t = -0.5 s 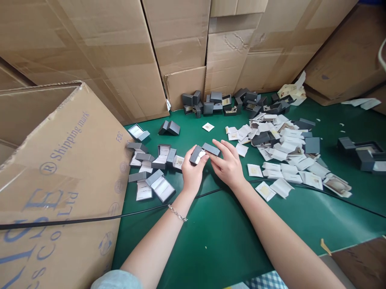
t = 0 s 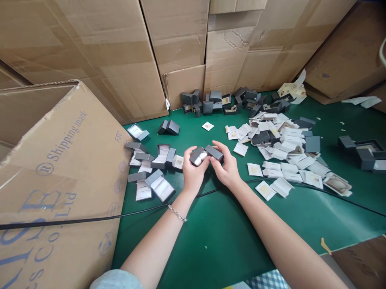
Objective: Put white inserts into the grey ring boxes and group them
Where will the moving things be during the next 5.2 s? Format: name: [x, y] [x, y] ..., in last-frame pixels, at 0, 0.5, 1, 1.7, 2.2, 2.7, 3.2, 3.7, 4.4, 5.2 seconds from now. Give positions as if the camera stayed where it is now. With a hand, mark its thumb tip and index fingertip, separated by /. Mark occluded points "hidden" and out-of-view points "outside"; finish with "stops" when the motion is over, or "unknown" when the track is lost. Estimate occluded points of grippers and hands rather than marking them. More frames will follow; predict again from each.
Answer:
grey ring box with white lining: [206, 154] [204, 155] [202, 158] [211, 154] [188, 147] [169, 141] stops
grey hinged ring box: [264, 138] [264, 138] [264, 138] [264, 138] [264, 138] [264, 138] [264, 129] [268, 119] [207, 153] [208, 154]
left hand: [209, 156]/[196, 148] [207, 155]/[197, 150] [203, 154]/[197, 152] [210, 155]/[198, 145] [212, 159]/[209, 151] [215, 163]/[218, 168] [215, 163]/[219, 167] [215, 164]/[219, 168] [203, 153]/[201, 147] [204, 155]/[203, 148]
right hand: [211, 158]/[211, 143] [210, 160]/[207, 146] [209, 162]/[205, 149] [215, 155]/[215, 141] unknown

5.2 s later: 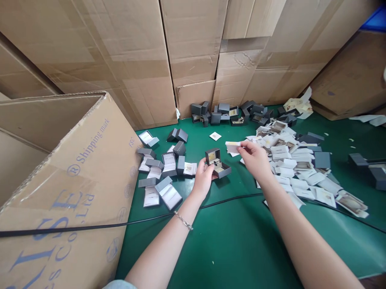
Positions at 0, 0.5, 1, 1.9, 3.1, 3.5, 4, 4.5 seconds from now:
grey hinged ring box: [217, 164] [220, 164] [221, 164] [219, 165] [221, 172] [223, 175] [226, 172] [226, 162]
white lid insert: [233, 147] [220, 165] [221, 164] [219, 166] [220, 171] [222, 171] [224, 170] [224, 164]
left hand: [213, 164]/[212, 158] [219, 169]/[214, 156] [220, 171]/[216, 158] [220, 173]/[218, 160] [220, 178]/[221, 165] [221, 180]/[222, 168] [223, 176]/[220, 164] [227, 177]/[218, 157]
right hand: [238, 147]/[235, 146] [225, 164]/[224, 163] [226, 163]/[225, 163] [223, 168]/[223, 170] [221, 170]/[219, 164] [224, 172]/[219, 168] [226, 166]/[223, 166] [229, 160]/[234, 149]

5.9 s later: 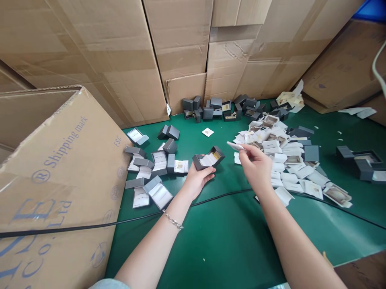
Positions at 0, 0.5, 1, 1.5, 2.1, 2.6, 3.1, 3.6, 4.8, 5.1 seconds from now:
white card insert: [235, 146] [220, 157] [243, 159] stops
white folded ring insert: hidden hidden hidden hidden [252, 148] [230, 150] [222, 153] [211, 164] [212, 169] [210, 172]
left hand: [214, 167]/[205, 157] [216, 168]/[204, 156] [215, 169]/[206, 156] [213, 170]/[204, 156] [209, 165]/[198, 154] [212, 169]/[204, 156] [203, 163]/[195, 153] [196, 162]/[204, 174] [204, 166]/[217, 166] [203, 162]/[215, 168]
right hand: [240, 151]/[235, 147] [222, 161]/[221, 155] [215, 166]/[215, 161] [210, 169]/[205, 169] [249, 152]/[246, 155] [229, 154]/[226, 152] [230, 153]/[233, 148] [221, 162]/[221, 154] [212, 177]/[209, 163] [211, 178]/[208, 164]

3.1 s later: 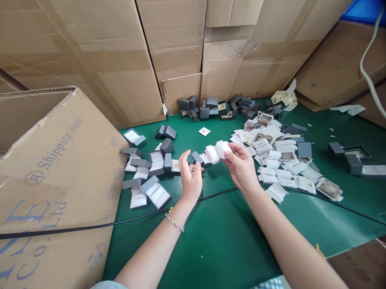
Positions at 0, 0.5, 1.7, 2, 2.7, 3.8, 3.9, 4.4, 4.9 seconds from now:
grey hinged ring box: [201, 158] [201, 158] [201, 158] [201, 158] [201, 158] [213, 161] stops
white folded ring insert: [218, 152] [207, 163] [208, 168] [207, 170] [206, 166] [217, 154] [217, 153] [215, 156] [214, 156]
left hand: [199, 162]/[192, 152] [192, 160]/[201, 172] [200, 164]/[213, 165] [200, 161]/[212, 166] [201, 160]/[206, 166] [212, 171]/[207, 154] stops
right hand: [226, 151]/[229, 146] [216, 160]/[217, 152] [208, 175]/[206, 162] [208, 176]/[204, 163] [210, 173]/[200, 161] [215, 159]/[216, 148] [215, 159]/[217, 146] [214, 160]/[212, 148] [212, 159]/[212, 148]

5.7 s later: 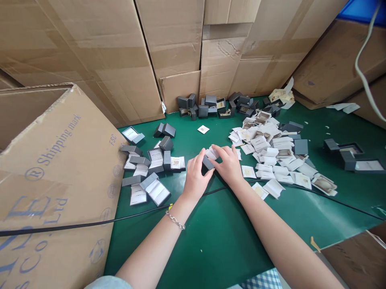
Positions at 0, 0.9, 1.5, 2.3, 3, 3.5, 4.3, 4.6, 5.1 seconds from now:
left hand: [211, 168]/[205, 149] [214, 171]/[217, 154] [215, 172]/[221, 161] [214, 170]/[213, 155] [213, 170]/[212, 154] [213, 170]/[210, 154] [214, 172]/[214, 156] [215, 172]/[217, 159] [213, 170]/[214, 156]
right hand: [210, 156]/[210, 147] [214, 156]/[210, 155] [216, 157]/[214, 155] [212, 157]/[214, 155] [213, 154]/[210, 148] [216, 152]/[217, 152] [219, 154]/[217, 154] [219, 154]/[218, 155] [217, 154]/[217, 150]

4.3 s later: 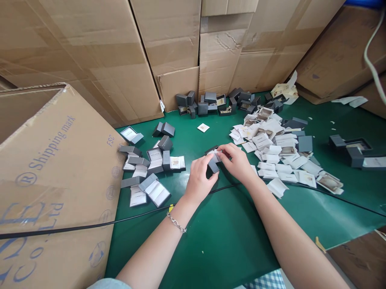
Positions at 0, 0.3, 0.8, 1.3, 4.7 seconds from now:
grey hinged ring box: [213, 160] [214, 161] [213, 159] [211, 160] [177, 129]
white folded ring insert: [215, 155] [215, 156] [216, 153] [212, 153] [181, 128]
left hand: [215, 171]/[214, 155] [215, 172]/[218, 158] [214, 170]/[214, 156] [213, 169]/[211, 155] [217, 170]/[218, 181]

